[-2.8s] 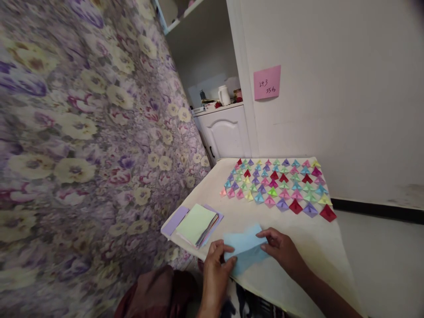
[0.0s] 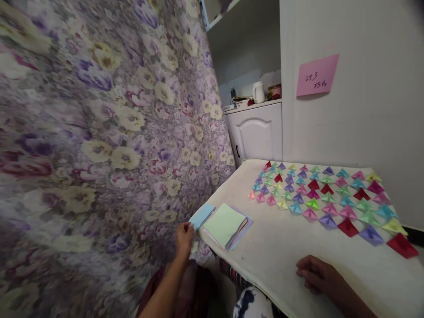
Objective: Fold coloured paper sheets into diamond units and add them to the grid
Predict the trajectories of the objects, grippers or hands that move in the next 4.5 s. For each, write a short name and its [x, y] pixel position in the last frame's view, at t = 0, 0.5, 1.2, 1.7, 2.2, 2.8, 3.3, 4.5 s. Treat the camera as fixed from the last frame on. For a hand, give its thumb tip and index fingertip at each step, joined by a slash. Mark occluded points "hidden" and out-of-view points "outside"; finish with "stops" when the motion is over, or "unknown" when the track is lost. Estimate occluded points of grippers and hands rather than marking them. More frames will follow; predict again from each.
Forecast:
light green paper sheet: [225, 223] [225, 223] [225, 223] [225, 223] [225, 223] [225, 223] [224, 219] [319, 258]
left hand: [195, 221]/[193, 219] [234, 237]/[233, 229] [231, 237]/[231, 235] [230, 235]/[231, 235] [230, 236]/[230, 235] [229, 240]/[229, 237] [229, 239]/[228, 237] [312, 285]/[317, 283]
right hand: [299, 272]/[302, 272] [299, 272]/[301, 272] [299, 272]/[302, 272] [299, 272]/[302, 272] [300, 272]/[302, 273] [299, 272]/[302, 273] [299, 272]/[301, 273] [340, 239]/[314, 241]

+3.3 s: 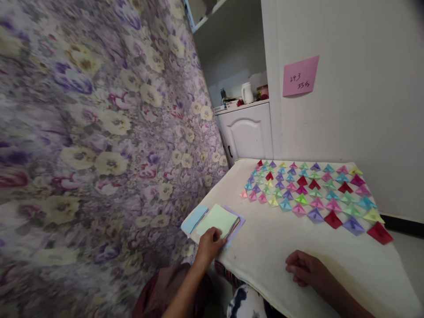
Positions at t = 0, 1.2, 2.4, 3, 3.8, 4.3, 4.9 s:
light green paper sheet: [217, 221] [314, 253] [327, 211] [318, 210] [318, 220] stops
left hand: [222, 240]/[221, 238] [298, 279]/[302, 277] [304, 206]/[304, 199] [299, 209]/[295, 199] [308, 220]/[311, 216] [308, 221]/[314, 218] [311, 224]/[315, 221]
right hand: [288, 268]/[291, 269] [322, 233]/[300, 236] [337, 221]/[329, 210] [337, 216]/[324, 211] [317, 228]/[313, 231] [321, 230]/[322, 218] [325, 226]/[322, 216]

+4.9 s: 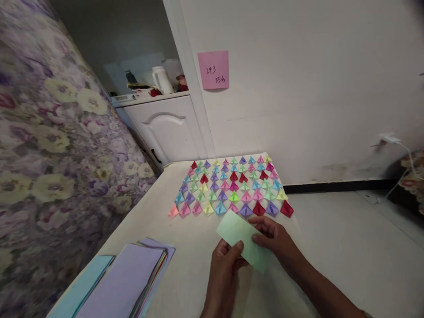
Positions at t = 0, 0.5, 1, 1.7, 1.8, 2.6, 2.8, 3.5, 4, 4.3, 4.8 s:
light green paper sheet: [244, 239] [235, 239] [233, 238] [231, 241] [231, 240] [227, 238] [225, 237] [237, 240] [236, 238] stops
left hand: [242, 242]/[246, 233] [235, 239]/[235, 226] [239, 239]/[244, 240] [238, 240]/[239, 237] [238, 240]/[240, 239] [233, 238]/[233, 237] [232, 237]/[231, 235] [245, 243]/[247, 249] [240, 239]/[251, 250] [250, 244]/[255, 257] [245, 241]/[248, 261]
right hand: [253, 238]/[250, 223] [250, 242]/[248, 228] [253, 234]/[252, 220] [250, 237]/[251, 233] [252, 232]/[254, 234] [258, 225]/[254, 217] [258, 231]/[252, 216] [259, 248]/[254, 248] [255, 240]/[260, 244] [255, 238]/[259, 241] [257, 235]/[255, 221]

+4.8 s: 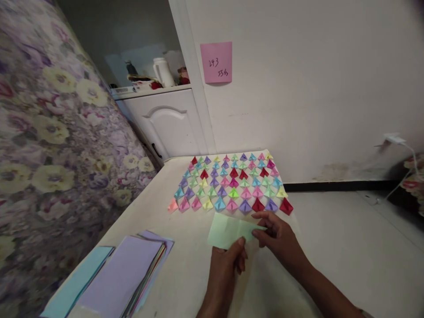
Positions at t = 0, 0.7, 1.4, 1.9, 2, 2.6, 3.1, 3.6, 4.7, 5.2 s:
light green paper sheet: [233, 232] [245, 235] [249, 236] [251, 240] [252, 241] [252, 243] [249, 243] [248, 245] [247, 239] [242, 233]
left hand: [243, 237]/[245, 257] [258, 248]/[256, 266] [239, 235]/[244, 243] [238, 234]/[236, 223] [239, 235]/[232, 224] [248, 239]/[250, 240] [243, 236]/[245, 241] [237, 233]/[238, 239] [258, 249]/[258, 245] [246, 240]/[246, 233]
right hand: [255, 231]/[254, 217] [256, 244]/[257, 244] [255, 244]/[254, 247] [253, 246]/[251, 248] [253, 247]/[254, 250] [255, 250]/[262, 256] [255, 244]/[257, 246] [256, 250]/[261, 251] [260, 244]/[260, 244] [261, 236]/[255, 225]

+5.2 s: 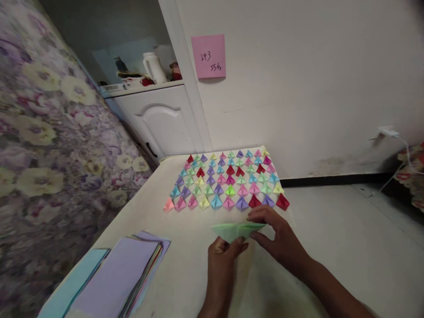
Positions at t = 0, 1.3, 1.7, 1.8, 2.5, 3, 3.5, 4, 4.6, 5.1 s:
light green paper sheet: [237, 231] [236, 232] [238, 232] [239, 233] [244, 235] [247, 235] [251, 236] [252, 235] [252, 235] [248, 231]
left hand: [242, 238]/[241, 231] [243, 238]/[242, 232] [243, 238]/[243, 234] [245, 239]/[244, 235] [251, 242]/[250, 233] [254, 246]/[254, 229] [256, 254]/[256, 227] [249, 243]/[256, 236] [244, 237]/[255, 236] [245, 239]/[246, 237]
right hand: [256, 233]/[250, 223] [256, 232]/[250, 228] [255, 232]/[252, 230] [254, 233]/[253, 233] [255, 239]/[252, 239] [257, 245]/[249, 240] [259, 251]/[247, 241] [258, 250]/[244, 224] [258, 247]/[243, 223] [254, 246]/[242, 225]

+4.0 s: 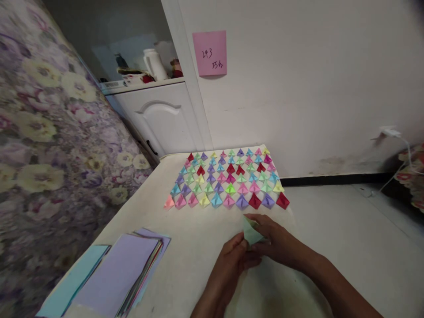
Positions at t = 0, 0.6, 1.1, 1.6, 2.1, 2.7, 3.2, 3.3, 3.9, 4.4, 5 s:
light green paper sheet: [252, 233] [252, 233] [248, 229] [246, 229] [247, 233] [243, 230] [240, 230] [239, 230] [235, 227] stops
left hand: [249, 240]/[256, 233] [244, 235]/[255, 234] [245, 237]/[246, 234] [241, 236]/[236, 234] [246, 236]/[248, 228] [243, 235]/[246, 230] [243, 236]/[245, 234] [242, 236]/[244, 233] [238, 233]/[238, 235] [238, 233]/[237, 226] [240, 235]/[240, 227]
right hand: [258, 248]/[244, 222] [258, 245]/[243, 221] [253, 244]/[242, 223] [252, 238]/[246, 218] [254, 234]/[248, 208] [252, 235]/[246, 214] [251, 237]/[244, 219] [251, 237]/[244, 219] [252, 233]/[246, 214] [253, 229]/[247, 215] [253, 228]/[249, 221]

